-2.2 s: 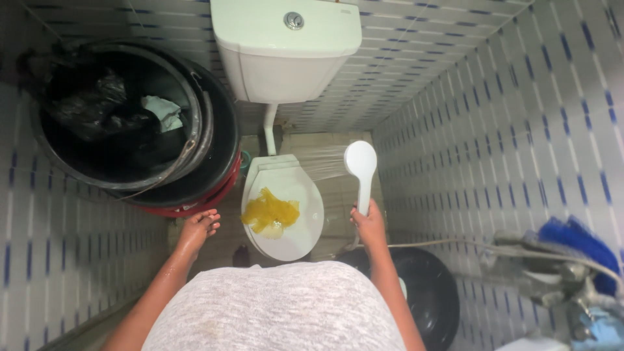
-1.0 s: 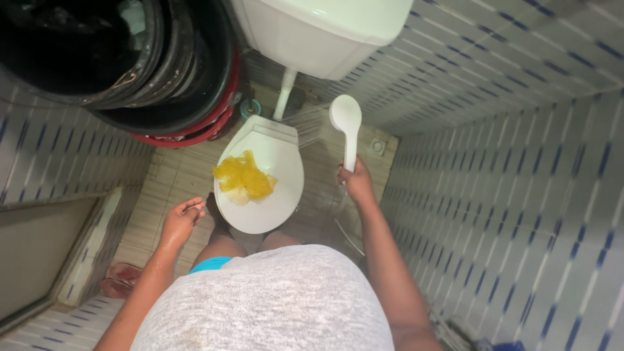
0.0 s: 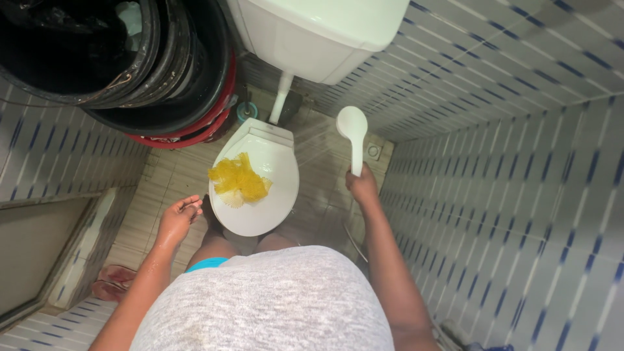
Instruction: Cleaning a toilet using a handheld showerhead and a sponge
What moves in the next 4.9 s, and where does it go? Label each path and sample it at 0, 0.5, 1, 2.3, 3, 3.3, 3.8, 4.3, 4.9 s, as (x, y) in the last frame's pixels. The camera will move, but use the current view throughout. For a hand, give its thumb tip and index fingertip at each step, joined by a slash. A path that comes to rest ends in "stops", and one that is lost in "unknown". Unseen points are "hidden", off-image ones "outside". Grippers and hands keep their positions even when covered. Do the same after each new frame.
white handheld showerhead: (354, 134) (359, 142) (350, 134) (327, 197) (324, 230) (328, 238) (366, 264) (390, 276) (408, 238)
yellow mesh sponge: (239, 180) (239, 180) (239, 180) (239, 180) (264, 148) (279, 153) (305, 184) (294, 240) (326, 247)
left hand: (196, 208)/(196, 198) (196, 216)/(197, 206) (197, 220)/(198, 209) (227, 196)/(229, 192) (267, 157)/(267, 157) (290, 146)/(288, 149) (292, 150)/(295, 154) (293, 190)/(290, 184) (354, 186)/(349, 179)
right hand: (349, 174)/(349, 171) (352, 182)/(353, 180) (343, 177)/(344, 173) (325, 232)/(329, 225) (320, 254)/(324, 249) (325, 263)/(328, 260) (355, 288)/(359, 284) (382, 302)/(385, 292) (411, 295)/(412, 273)

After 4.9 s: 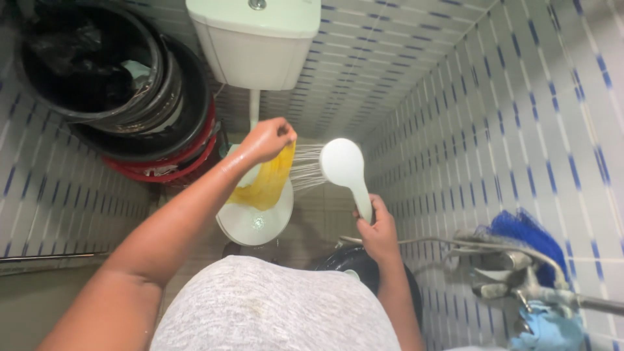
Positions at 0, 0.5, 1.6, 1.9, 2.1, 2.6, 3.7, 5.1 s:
white handheld showerhead: (347, 173) (361, 171) (337, 172) (336, 173) (340, 171) (338, 172) (345, 153) (324, 147)
yellow mesh sponge: (270, 177) (309, 87) (276, 186) (286, 188) (293, 187) (297, 195) (292, 183) (309, 194)
left hand: (294, 139)/(291, 137) outside (265, 164)/(272, 180) (292, 171)/(285, 171) (305, 171)/(296, 168) (308, 170)/(304, 165) (332, 147)/(328, 139) (291, 205)/(291, 181)
right hand: (362, 223)/(359, 203) (369, 219)/(366, 204) (353, 216)/(352, 202) (351, 219)/(351, 204) (353, 217)/(355, 201) (351, 216)/(354, 200) (342, 194)/(344, 169) (317, 194)/(320, 184)

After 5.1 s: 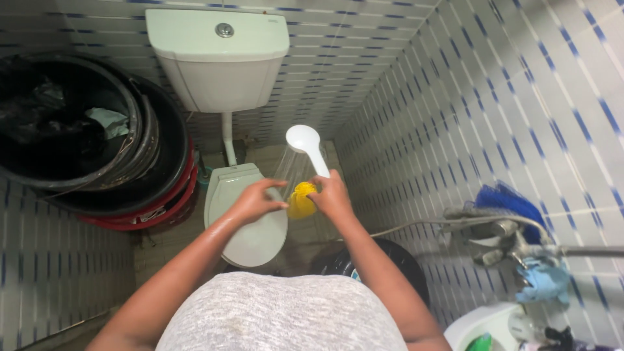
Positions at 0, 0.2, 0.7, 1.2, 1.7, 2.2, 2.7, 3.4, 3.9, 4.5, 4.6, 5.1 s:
white handheld showerhead: (308, 147) (303, 149) (321, 165) (310, 172) (309, 173) (306, 180) (301, 179) (301, 181) (310, 174) (287, 182) (286, 182) (292, 195)
yellow mesh sponge: (302, 200) (305, 201) (266, 204) (272, 189) (284, 199) (237, 214) (264, 199) (271, 205) (276, 198) (254, 203) (253, 203) (255, 195)
left hand: (286, 209)/(282, 185) (315, 203)/(314, 184) (266, 188)/(267, 179) (272, 182)/(271, 172) (284, 179)/(277, 168) (251, 194)/(243, 195) (265, 187)/(267, 182) (282, 191)/(280, 183) (287, 188)/(279, 168) (257, 198)/(257, 184) (255, 197)/(256, 184) (259, 199)/(263, 185)
right hand: (310, 194)/(311, 184) (308, 196)/(308, 186) (337, 202)/(339, 167) (330, 211)/(332, 186) (330, 210)/(333, 186) (328, 215)/(330, 191) (325, 214)/(326, 190) (324, 216)/(326, 192) (326, 210)/(331, 191) (302, 216)/(310, 197) (300, 217)/(309, 199) (294, 227)/(305, 212)

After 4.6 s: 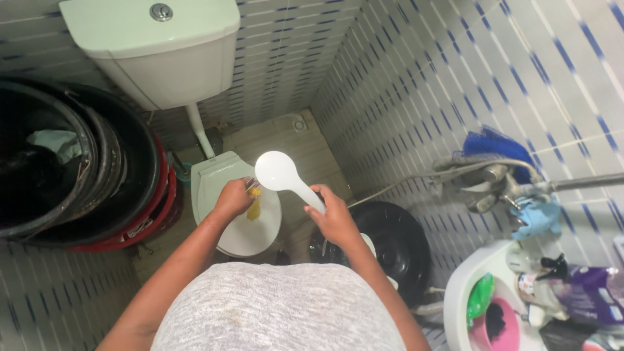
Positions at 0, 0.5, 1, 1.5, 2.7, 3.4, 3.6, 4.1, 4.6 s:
white handheld showerhead: (286, 178) (292, 190) (281, 228) (277, 235) (275, 226) (289, 209) (282, 213) (301, 217) (300, 208)
yellow mesh sponge: (253, 204) (254, 195) (243, 207) (236, 211) (253, 198) (304, 204) (300, 214) (303, 197) (305, 180)
left hand: (255, 197)/(253, 184) (259, 199)/(261, 184) (224, 224)/(226, 215) (217, 235)/(221, 226) (255, 212)/(256, 207) (301, 214)/(296, 217) (290, 221)/(290, 222) (311, 230)/(308, 228) (307, 215)/(308, 219)
right hand: (306, 210)/(311, 191) (300, 221)/(308, 204) (289, 250)/(296, 237) (285, 256)/(291, 243) (282, 249)/(289, 235) (304, 232)/(301, 220) (303, 227)/(294, 210) (283, 213)/(279, 204) (292, 191)/(293, 187)

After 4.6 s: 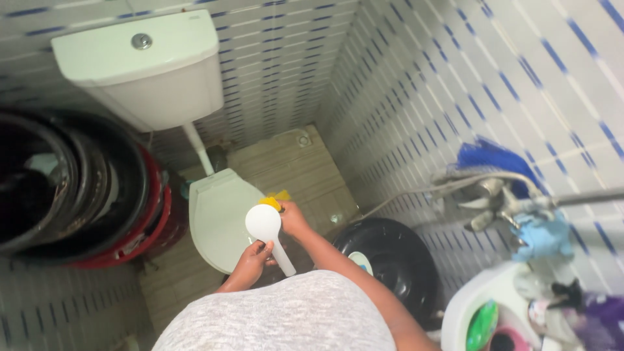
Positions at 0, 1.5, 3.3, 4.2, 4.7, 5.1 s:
white handheld showerhead: (267, 231) (243, 216) hidden (248, 213) (257, 167) (232, 116)
yellow mesh sponge: (275, 201) (351, 177) hidden hidden hidden hidden
left hand: (273, 238)/(277, 242) (241, 225)/(247, 229) unknown
right hand: (263, 213)/(266, 207) (359, 179)/(365, 179) outside (248, 250)/(262, 228) (267, 193)/(274, 182) (241, 137)/(246, 133)

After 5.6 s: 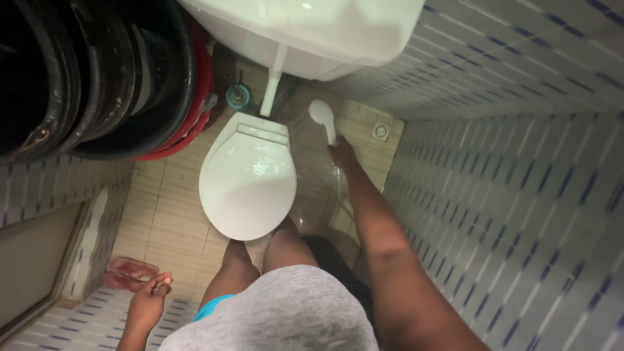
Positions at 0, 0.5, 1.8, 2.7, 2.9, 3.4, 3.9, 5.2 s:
white handheld showerhead: (324, 118) (292, 89) (268, 76) (306, 121) (311, 133) (331, 180) (329, 213) (372, 301)
white toilet lid: (248, 187) (248, 187) (248, 187) (248, 187) (248, 187) (248, 187) (248, 187) (307, 198)
left hand: (167, 281)/(171, 276) (183, 255)/(185, 251) (184, 245)/(185, 242) (189, 240)/(188, 237) (196, 238)/(196, 236) (224, 240)/(224, 234) (211, 223)/(208, 220) (260, 217)/(260, 215)
right hand: (330, 146)/(334, 141) (303, 115)/(306, 108) (281, 103)/(283, 96) (313, 145)/(317, 142) (317, 159)/(320, 155) (332, 204)/(336, 198) (327, 241)/(336, 230) (358, 320)/(373, 310)

